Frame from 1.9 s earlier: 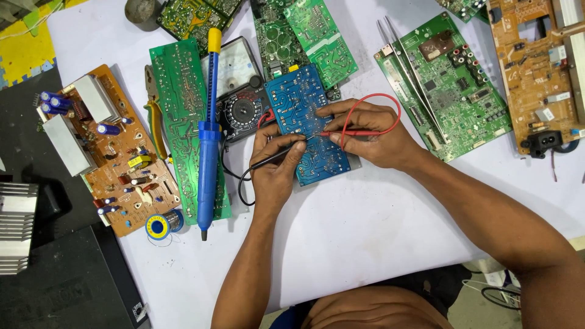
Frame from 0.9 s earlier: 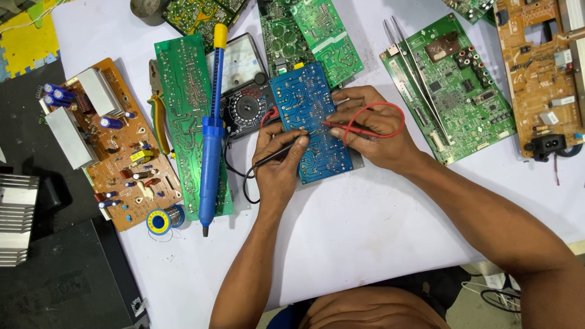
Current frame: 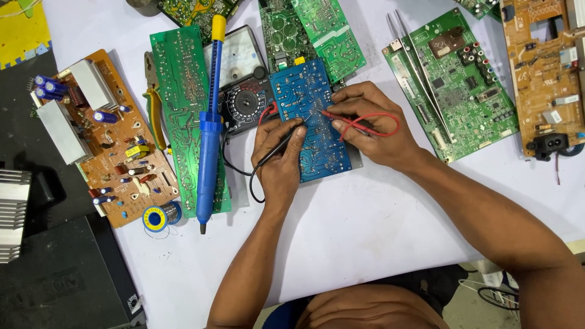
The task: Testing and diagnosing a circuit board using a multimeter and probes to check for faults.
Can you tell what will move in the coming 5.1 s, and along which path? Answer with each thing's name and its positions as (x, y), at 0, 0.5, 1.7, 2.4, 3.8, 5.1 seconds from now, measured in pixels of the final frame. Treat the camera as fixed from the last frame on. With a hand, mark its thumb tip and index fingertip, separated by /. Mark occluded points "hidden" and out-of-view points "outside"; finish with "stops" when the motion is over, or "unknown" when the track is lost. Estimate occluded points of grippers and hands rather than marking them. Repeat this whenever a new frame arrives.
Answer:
red multimeter probe: (350, 122) (356, 126) (367, 125) (363, 131) (360, 125) (358, 121)
left hand: (301, 128)/(299, 123) (310, 135)/(307, 129) (316, 143)/(314, 136) (316, 144)/(315, 139) (310, 140)/(308, 135) (306, 133)/(304, 126)
right hand: (332, 120)/(328, 108) (337, 125)/(332, 116) (347, 131)/(348, 130) (344, 138)/(343, 133) (340, 131)/(341, 125) (338, 126)/(339, 118)

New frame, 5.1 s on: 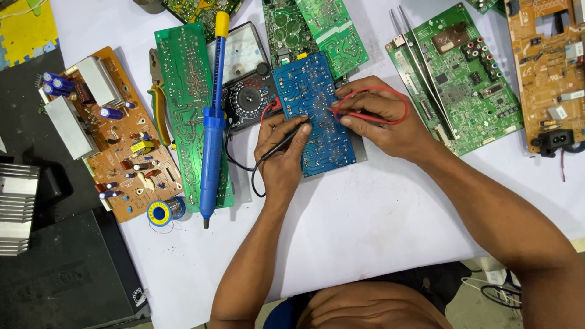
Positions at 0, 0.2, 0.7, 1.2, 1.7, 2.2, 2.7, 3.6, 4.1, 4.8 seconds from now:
black multimeter probe: (281, 144) (283, 144) (283, 139) (279, 139) (282, 141) (289, 137) (292, 137) (289, 144) (289, 147) (278, 146)
left hand: (308, 128)/(306, 121) (316, 128)/(309, 118) (308, 120)/(303, 112) (304, 118)/(301, 111) (307, 121)/(304, 112) (309, 117)/(306, 104) (314, 117)/(309, 104) (314, 127)/(314, 117) (316, 134)/(316, 124) (307, 131)/(309, 124)
right hand: (340, 121)/(341, 113) (341, 115)/(344, 105) (336, 110)/(336, 101) (330, 117)/(333, 109) (337, 110)/(339, 107) (338, 109)/(343, 107) (338, 105)/(344, 103) (341, 116)/(348, 115) (341, 124)/(348, 123) (337, 128)/(342, 125)

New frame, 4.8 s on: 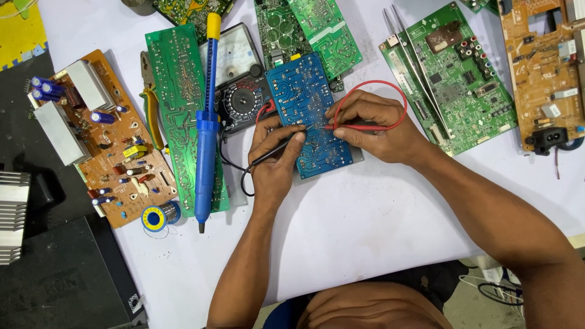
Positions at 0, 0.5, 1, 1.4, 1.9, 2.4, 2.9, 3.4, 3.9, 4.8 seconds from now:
red multimeter probe: (356, 128) (355, 126) (356, 118) (349, 118) (346, 114) (346, 114) (345, 111) (345, 108) (349, 104) (355, 104)
black multimeter probe: (273, 151) (276, 151) (280, 148) (279, 144) (279, 143) (277, 144) (281, 137) (282, 138) (286, 136) (289, 137)
left hand: (303, 135)/(304, 128) (306, 138)/(306, 132) (308, 132)/(305, 121) (304, 124)/(300, 115) (306, 123)/(301, 114) (302, 122)/(298, 113) (304, 116)/(299, 107) (305, 117)/(300, 106) (312, 117)/(305, 107) (313, 115)/(307, 105)
right hand: (332, 131)/(338, 128) (331, 129)/(337, 126) (334, 120)/(341, 114) (331, 122)/(331, 110) (326, 117)/(326, 108) (326, 117)/(326, 108) (327, 112)/(325, 102) (328, 108)/(326, 99) (331, 103)/(329, 97) (335, 102)/(334, 99)

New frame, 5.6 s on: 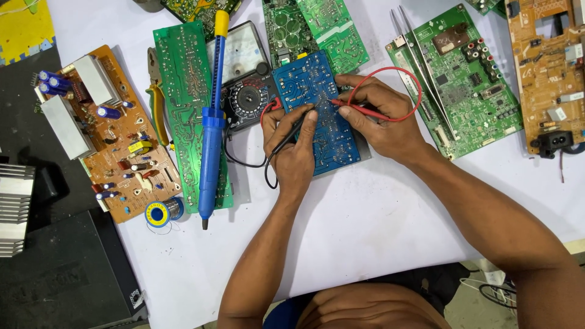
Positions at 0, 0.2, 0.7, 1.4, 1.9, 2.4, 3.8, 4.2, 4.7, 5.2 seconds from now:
red multimeter probe: (359, 109) (360, 110) (357, 106) (356, 102) (362, 107) (365, 108) (361, 114) (355, 122) (354, 124) (341, 134)
black multimeter probe: (290, 134) (290, 134) (286, 136) (291, 134) (285, 138) (284, 138) (279, 141) (275, 146) (271, 146) (269, 145)
left hand: (312, 112)/(309, 105) (312, 113)/(311, 106) (308, 113)/(307, 104) (314, 114)/(310, 105) (312, 116)/(311, 110) (310, 117)/(311, 111) (306, 121)/(307, 116) (303, 125)/(305, 122) (299, 128)/(303, 127) (296, 127)/(302, 128)
right hand: (341, 108)/(343, 104) (339, 110)/(340, 103) (337, 106)/(336, 99) (337, 103)/(338, 98) (340, 111)/(341, 107) (343, 111)/(344, 111) (336, 120)/(339, 114) (334, 126)/(334, 118) (336, 131)/(340, 127) (329, 147)/(324, 143)

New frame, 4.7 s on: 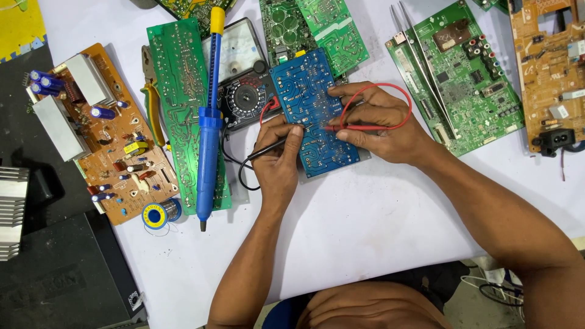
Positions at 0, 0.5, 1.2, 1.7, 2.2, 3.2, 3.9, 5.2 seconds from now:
red multimeter probe: (356, 128) (342, 138) (362, 134) stops
black multimeter probe: (270, 147) (268, 147) (270, 147) (274, 149) (274, 150) (282, 151) stops
long metal tweezers: (424, 71) (424, 71) (425, 42) (441, 72) (445, 53) (434, 113) (440, 105) (435, 106)
right hand: (336, 132)/(340, 128) (328, 148)/(324, 144) (429, 58)/(443, 52) (443, 63)/(413, 36) (390, 74)/(392, 73) (341, 115)/(342, 113) (343, 113)/(343, 110) (339, 125)/(339, 121)

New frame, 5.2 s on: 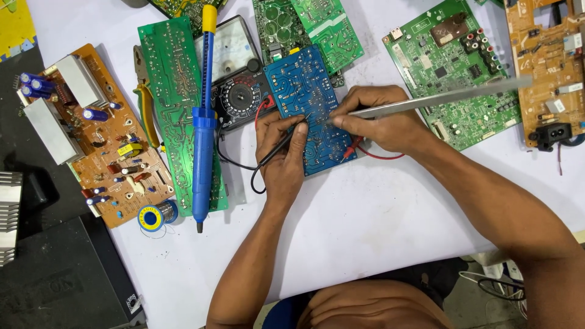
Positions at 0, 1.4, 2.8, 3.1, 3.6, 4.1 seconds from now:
long metal tweezers: (431, 101) (435, 84) (436, 95) (434, 103) (437, 101) (431, 111)
right hand: (335, 121)/(334, 117) (342, 120)/(340, 119) (342, 128)/(342, 130) (341, 112)/(338, 109) (341, 125)/(341, 121) (336, 121)/(334, 114)

